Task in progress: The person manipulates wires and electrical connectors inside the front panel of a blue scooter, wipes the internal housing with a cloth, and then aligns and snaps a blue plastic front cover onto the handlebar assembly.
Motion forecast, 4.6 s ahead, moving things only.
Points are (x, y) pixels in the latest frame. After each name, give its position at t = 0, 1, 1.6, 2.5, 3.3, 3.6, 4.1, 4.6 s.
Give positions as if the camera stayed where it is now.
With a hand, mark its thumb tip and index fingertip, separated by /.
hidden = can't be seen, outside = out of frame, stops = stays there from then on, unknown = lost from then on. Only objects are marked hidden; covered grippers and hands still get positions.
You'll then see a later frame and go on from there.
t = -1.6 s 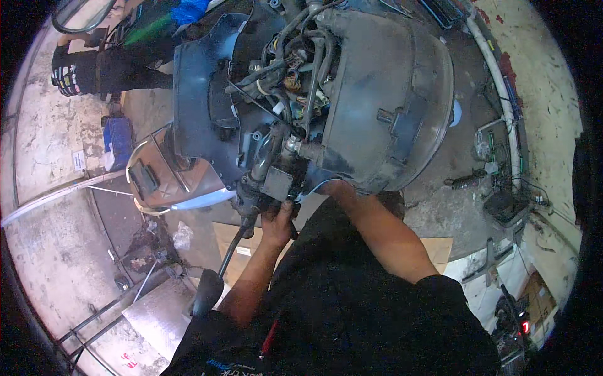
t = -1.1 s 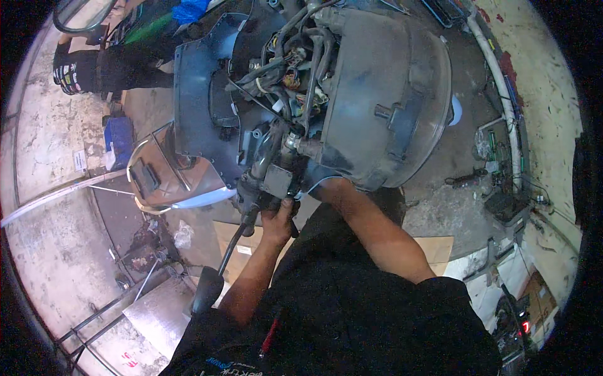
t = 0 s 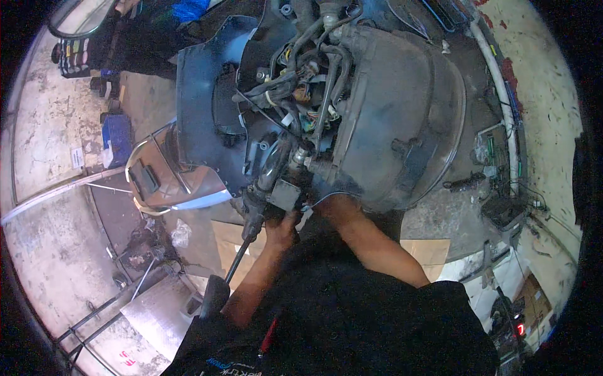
scooter handlebar assembly with headlight and mirrors: (318, 99) (318, 85) (321, 82) (341, 88) stops
small grey cloth: hidden hidden hidden (354, 202) (358, 207) (357, 212) (356, 214) (354, 216)
left hand: (292, 206)/(294, 203) (291, 200)/(296, 204) (292, 197)/(298, 208) (299, 198)/(305, 192) (301, 197)/(301, 187) (300, 197)/(300, 187) (298, 196)/(305, 197) (299, 197)/(304, 194)
right hand: (319, 168)/(303, 160) (325, 147)/(305, 139) (319, 148)/(304, 145) (323, 155)/(323, 148) (323, 164)/(327, 162) (321, 162)/(324, 159) (321, 164)/(320, 160) (317, 175)/(322, 168)

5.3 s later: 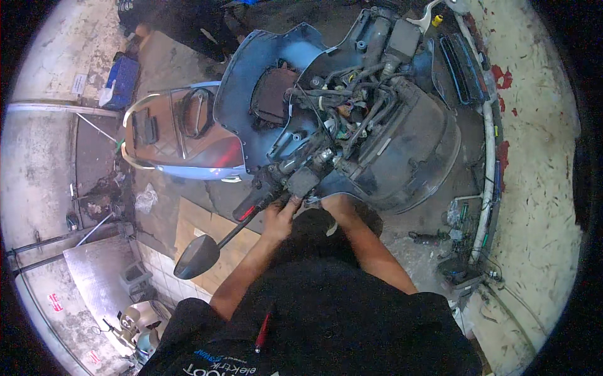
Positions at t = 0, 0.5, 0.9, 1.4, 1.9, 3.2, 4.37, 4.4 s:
scooter handlebar assembly with headlight and mirrors: (358, 118) (359, 118) (355, 118) (356, 115) (381, 117) (374, 126) stops
small grey cloth: (333, 227) (331, 226) (332, 221) (329, 212) hidden hidden hidden hidden
small metal-tipped tool: hidden hidden hidden hidden hidden (183, 132) (228, 98) (233, 86)
left hand: (295, 195)/(299, 192) (296, 196)/(299, 191) (298, 194)/(300, 188) (301, 207)/(298, 198) (295, 226)/(299, 211) (187, 140)/(178, 131) (233, 106)/(240, 95) (242, 95)/(249, 83)
right hand: (314, 184)/(317, 184) (322, 183)/(324, 182) (318, 189)/(325, 186) (337, 185)/(340, 180) (339, 196)/(342, 190) (289, 238)/(291, 237) (286, 255)/(295, 250) (288, 261)/(297, 256)

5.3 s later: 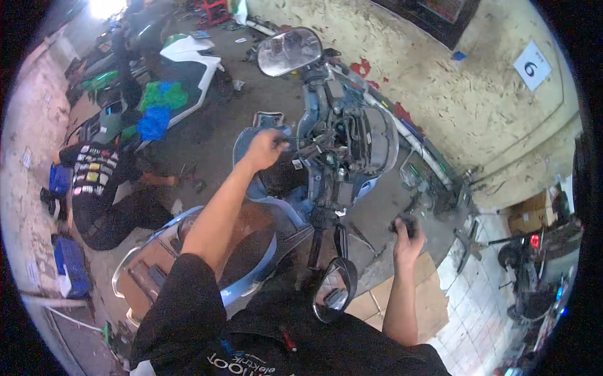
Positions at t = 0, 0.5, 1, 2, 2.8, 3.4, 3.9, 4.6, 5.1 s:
small metal-tipped tool: (281, 141) (315, 144) (351, 162) (352, 170) (340, 160) stops
left hand: (284, 147)/(282, 137) (330, 150)/(336, 136) (336, 176)/(333, 166) (342, 180)/(337, 165) (324, 180)/(328, 158) (312, 168)/(332, 157) (310, 166)/(333, 156) (319, 164)/(339, 159) (307, 157)/(334, 152)
right hand: (398, 221)/(399, 217) (351, 164)/(350, 144) (364, 168)/(363, 157) (346, 169)/(358, 164) (343, 164)/(347, 159) (337, 163)/(344, 165) (335, 168)/(343, 166) (338, 167)/(347, 164) (335, 161)/(344, 163)

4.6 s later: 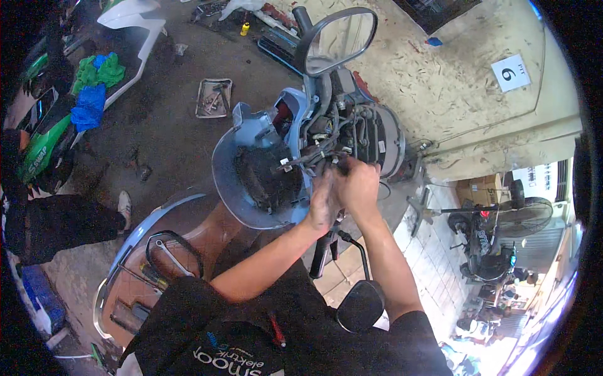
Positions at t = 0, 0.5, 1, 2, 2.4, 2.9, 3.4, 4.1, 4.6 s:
scooter handlebar assembly with headlight and mirrors: (345, 132) (347, 133) (344, 132) (356, 137) stops
small metal-tipped tool: (339, 163) (338, 160) (340, 163) (373, 183) hidden hidden hidden hidden hidden
left hand: (327, 173)/(343, 163) (314, 167)/(338, 155) (319, 169)/(339, 157) (334, 196)/(333, 179) (332, 180)/(324, 166) (326, 155)/(326, 140) (326, 128)/(320, 111) (318, 134)/(316, 122) (339, 151)/(336, 136)
right hand: (337, 169)/(345, 164) (335, 163)/(342, 163) (339, 166)/(343, 164) (373, 187)/(375, 177) (344, 182)/(342, 172) (323, 168)/(326, 154) (324, 153)/(326, 145) (355, 236)/(358, 229) (351, 262)/(351, 258)

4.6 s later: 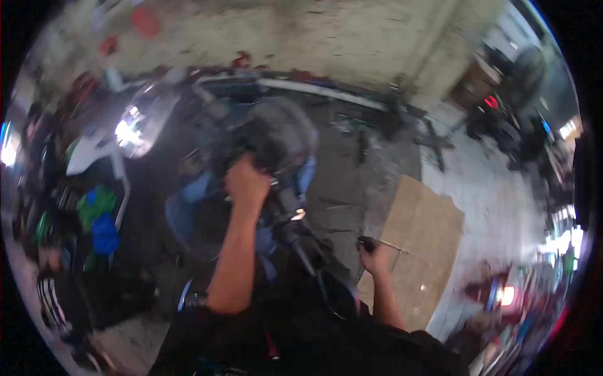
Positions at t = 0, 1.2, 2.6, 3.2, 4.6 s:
blue plastic handlebar cover with display: (198, 218) (198, 218) (222, 239) (214, 255) (216, 170)
scooter handlebar assembly with headlight and mirrors: (259, 150) (247, 158) (236, 161) stops
left hand: (258, 169)/(248, 160) (165, 236)/(156, 234) (191, 240)/(201, 221) (200, 246)/(213, 229) (198, 187)/(198, 185)
right hand: (358, 244)/(359, 240) (299, 259)/(305, 239) (315, 245)/(322, 223) (284, 232)/(287, 228) (249, 130)/(274, 99)

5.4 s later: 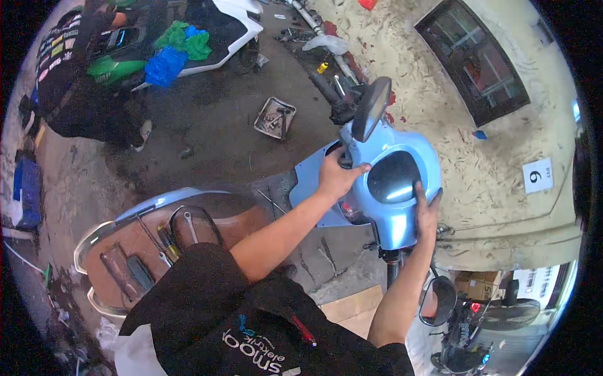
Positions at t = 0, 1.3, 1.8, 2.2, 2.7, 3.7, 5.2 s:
blue plastic handlebar cover with display: (394, 180) (394, 185) (392, 184) (391, 189) (386, 184) (377, 173) (379, 177)
left hand: (367, 166)/(355, 153) (343, 138)/(345, 136) (342, 138)/(344, 136) (344, 140)/(343, 136) (343, 140)/(339, 135) (349, 140)/(347, 137) (350, 144)/(348, 137)
right hand: (420, 186)/(439, 191) (428, 191)/(443, 197) (428, 191)/(443, 197) (428, 192)/(443, 198) (405, 181)/(440, 172) (365, 146)/(385, 130) (366, 140)/(381, 112)

